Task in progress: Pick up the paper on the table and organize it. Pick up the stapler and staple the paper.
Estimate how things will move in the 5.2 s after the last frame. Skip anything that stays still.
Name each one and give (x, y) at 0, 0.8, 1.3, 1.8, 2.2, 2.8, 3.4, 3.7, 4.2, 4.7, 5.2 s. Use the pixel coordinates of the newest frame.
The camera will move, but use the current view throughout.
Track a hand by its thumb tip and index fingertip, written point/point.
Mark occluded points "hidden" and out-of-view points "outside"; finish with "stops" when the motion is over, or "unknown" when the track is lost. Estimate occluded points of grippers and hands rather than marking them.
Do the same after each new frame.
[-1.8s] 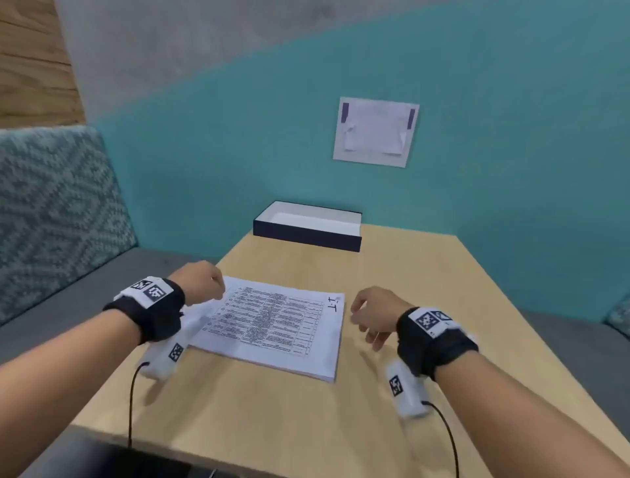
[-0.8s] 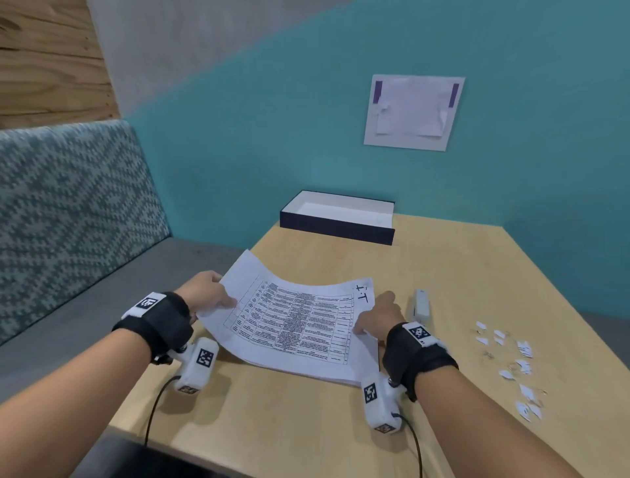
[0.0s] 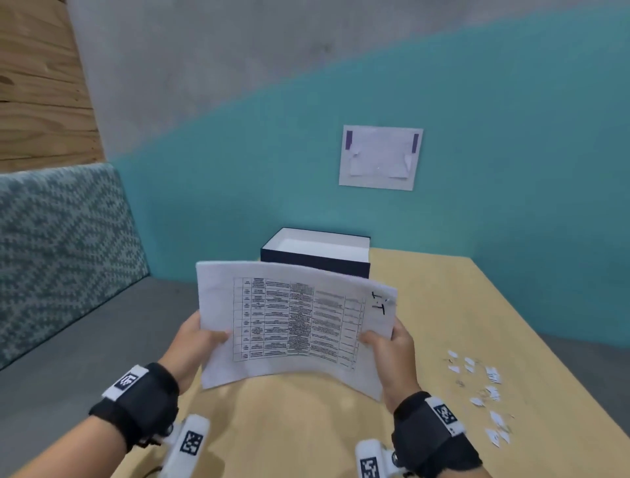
stack of printed paper: (297, 323) (301, 325) (280, 289) (303, 300) (316, 305) (320, 289) (312, 296) (308, 294) (309, 295) (313, 295) (322, 295)
light gray stapler: (394, 337) (394, 337) (394, 337) (394, 337) (394, 337) (394, 337) (394, 337) (394, 337) (392, 337) (417, 224) (398, 169)
left hand: (228, 334)/(235, 312) (224, 342)/(235, 315) (211, 255)/(218, 250) (236, 180)/(224, 199) (258, 192)/(268, 210) (269, 193)/(274, 220) (256, 207)/(270, 217) (250, 203)/(265, 212) (255, 205)/(269, 217) (262, 203)/(274, 213) (277, 201)/(285, 225)
right hand: (364, 337)/(362, 317) (371, 352)/(362, 331) (319, 285)/(344, 241) (340, 256)/(339, 253) (354, 276)/(353, 268) (350, 277)/(353, 269) (343, 299)/(347, 287) (405, 287)/(401, 294) (388, 327)/(390, 341) (420, 223)/(410, 219) (371, 166)/(403, 155)

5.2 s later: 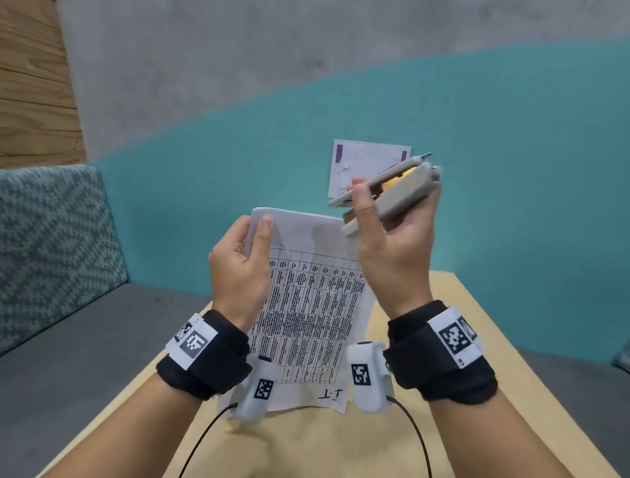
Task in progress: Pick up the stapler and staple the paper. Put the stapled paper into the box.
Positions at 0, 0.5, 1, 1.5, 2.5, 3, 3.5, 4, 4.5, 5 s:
stack of printed paper: (309, 313) (307, 313) (311, 314) (322, 320) (329, 322) (324, 327) (306, 329) (305, 331) (303, 317) (277, 265)
light gray stapler: (390, 192) (349, 196) (374, 188) (416, 195) (429, 197) (420, 200) (398, 305) (376, 392) stops
left hand: (265, 216)/(273, 240) (273, 216)/(281, 242) (264, 215)/(269, 249) (269, 214)/(278, 238) (276, 215)/(291, 234) (273, 214)/(283, 238) (254, 217)/(256, 250) (250, 220)/(262, 244) (238, 211)/(253, 226) (180, 203)/(190, 203)
right hand: (362, 186)/(394, 176) (324, 189)/(359, 180) (351, 179)/(374, 172) (405, 173)/(407, 172) (419, 175)/(415, 188) (407, 177)/(400, 190) (389, 267)/(392, 285) (363, 358)/(368, 372) (382, 297)/(344, 340) (335, 347)/(320, 331)

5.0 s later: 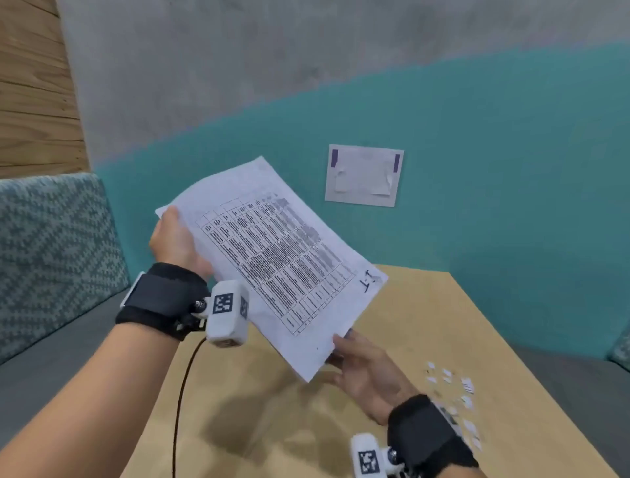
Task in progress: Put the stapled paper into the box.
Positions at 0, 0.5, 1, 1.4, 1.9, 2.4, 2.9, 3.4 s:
stack of printed paper: (274, 262) (306, 240) (312, 256) (310, 259) (310, 262) (308, 263) (316, 263) (316, 263)
left hand: (183, 206)/(192, 207) (203, 240)/(209, 236) (246, 255)/(248, 256) (258, 248)/(258, 248) (266, 255)/(266, 259) (259, 265)/(260, 264) (280, 244)/(276, 246) (343, 290)/(337, 301)
right hand: (329, 337)/(316, 323) (365, 289)/(365, 276) (363, 275)/(356, 272) (356, 272)/(352, 269) (347, 270)/(348, 269) (338, 277)/(346, 276) (346, 258)/(350, 256) (353, 298)/(352, 295)

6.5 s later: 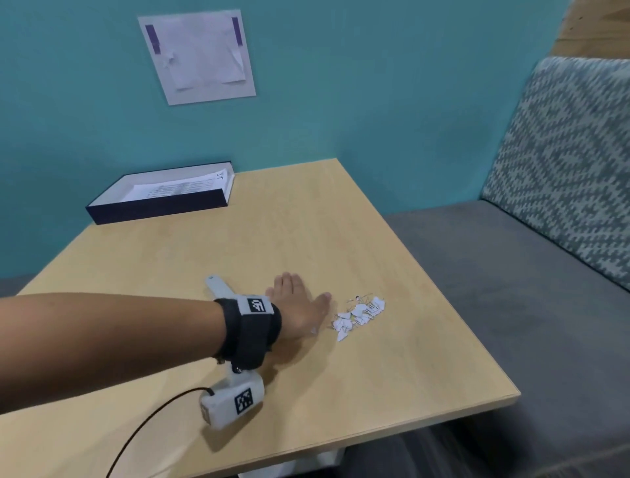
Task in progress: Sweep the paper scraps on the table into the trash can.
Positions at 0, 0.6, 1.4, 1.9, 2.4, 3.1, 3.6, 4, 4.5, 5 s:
white paper scraps: hidden hidden hidden hidden hidden hidden (392, 316) (392, 316) (410, 315) hidden

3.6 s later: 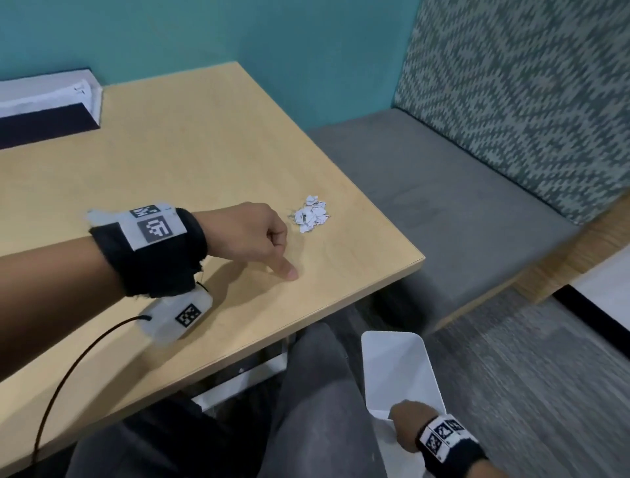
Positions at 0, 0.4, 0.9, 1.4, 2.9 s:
white paper scraps: (310, 214) (310, 214) (329, 211) hidden hidden
white plastic trash can: (401, 399) (438, 398) (478, 341) (512, 364) (494, 360)
left hand: (299, 275)/(271, 260) (297, 277)/(297, 193) (360, 229)/(318, 198) (427, 251)/(378, 213) (529, 304)/(495, 251)
right hand: (403, 432)/(397, 421) (428, 381)/(416, 362) (437, 344)/(428, 336) (445, 349)/(436, 341) (493, 359)/(472, 331)

